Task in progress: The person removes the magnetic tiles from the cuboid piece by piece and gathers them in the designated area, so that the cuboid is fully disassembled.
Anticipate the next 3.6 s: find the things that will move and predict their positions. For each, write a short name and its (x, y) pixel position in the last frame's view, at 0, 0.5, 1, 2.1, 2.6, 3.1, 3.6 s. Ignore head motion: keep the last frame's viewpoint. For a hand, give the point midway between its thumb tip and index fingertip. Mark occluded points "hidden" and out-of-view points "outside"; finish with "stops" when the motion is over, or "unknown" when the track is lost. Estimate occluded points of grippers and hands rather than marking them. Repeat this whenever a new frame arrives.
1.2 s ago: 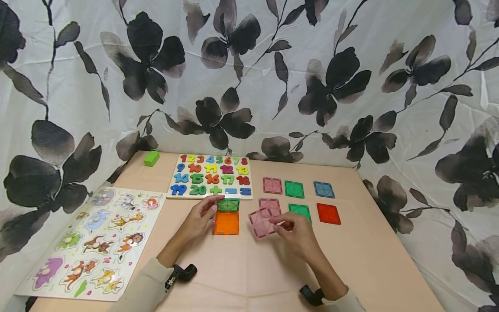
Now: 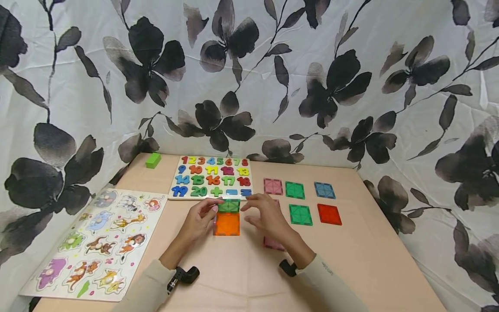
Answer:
green square magnetic tile: (228, 205) (228, 205) (255, 199) (306, 239) stops
orange square magnetic tile: (228, 224) (228, 224) (228, 224) (228, 224) (228, 224) (228, 224) (249, 223)
right hand: (242, 217) (233, 205) (262, 203) (306, 239) (239, 232) (229, 230) (248, 229)

